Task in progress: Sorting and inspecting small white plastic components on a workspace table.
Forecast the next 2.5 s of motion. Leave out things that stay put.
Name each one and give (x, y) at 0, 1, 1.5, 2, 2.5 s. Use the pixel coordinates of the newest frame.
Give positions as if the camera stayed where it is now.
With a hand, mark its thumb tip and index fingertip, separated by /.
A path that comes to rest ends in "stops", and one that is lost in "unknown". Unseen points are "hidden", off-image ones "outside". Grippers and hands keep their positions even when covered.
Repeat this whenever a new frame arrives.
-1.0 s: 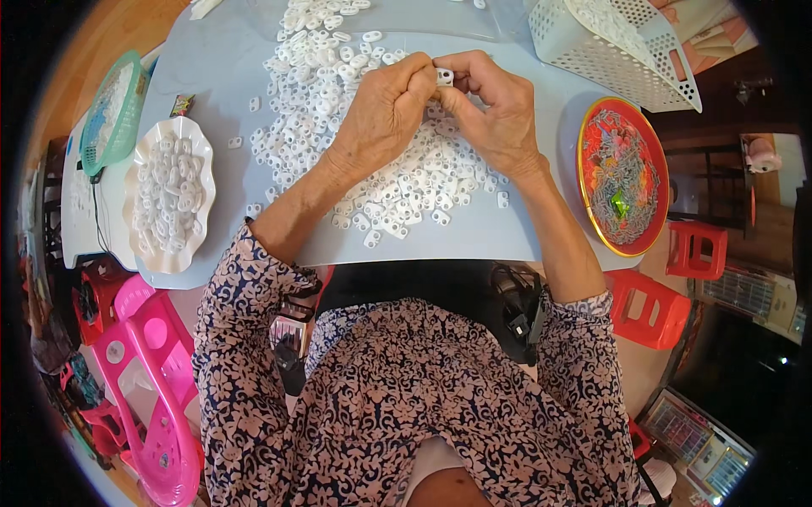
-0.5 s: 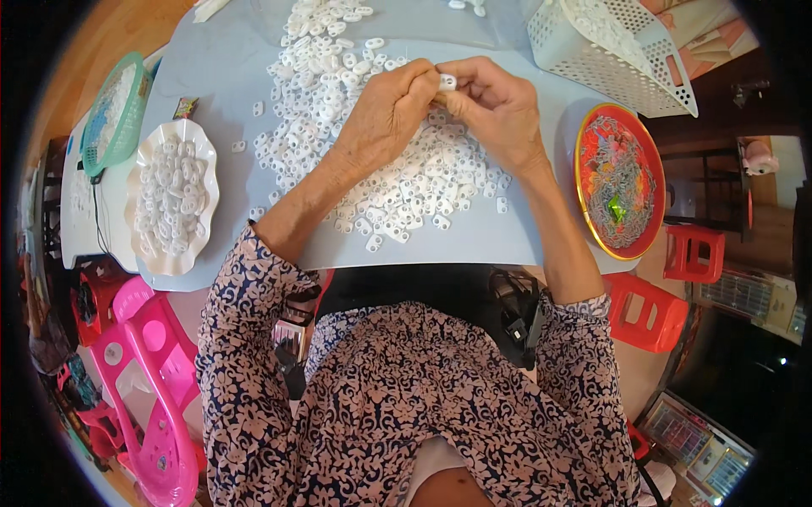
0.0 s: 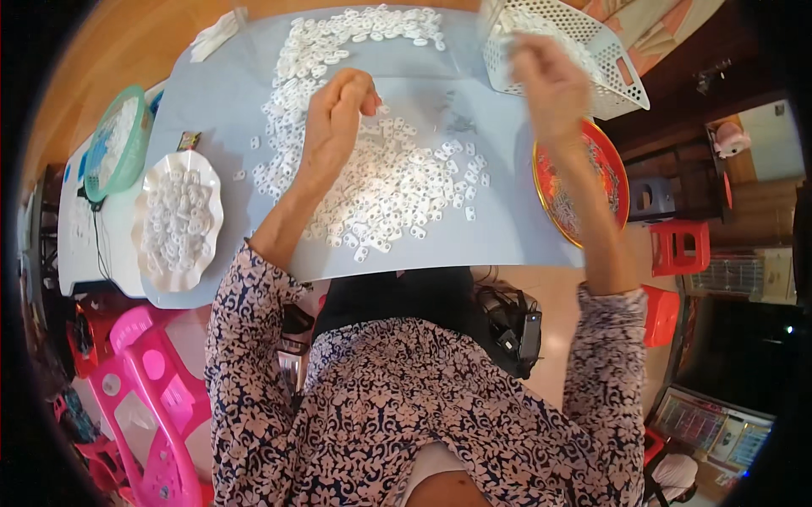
small white plastic component: hidden (377, 96) (394, 96) (402, 100) (402, 105)
left hand: (359, 80)/(373, 97) (363, 82)/(372, 92) (387, 101)/(390, 107) (395, 99)/(401, 108) (397, 107)/(400, 113)
right hand: (515, 49)/(510, 39) (401, 95)/(399, 91) (404, 90)/(402, 100) (415, 84)/(415, 91) (447, 102)/(446, 98)

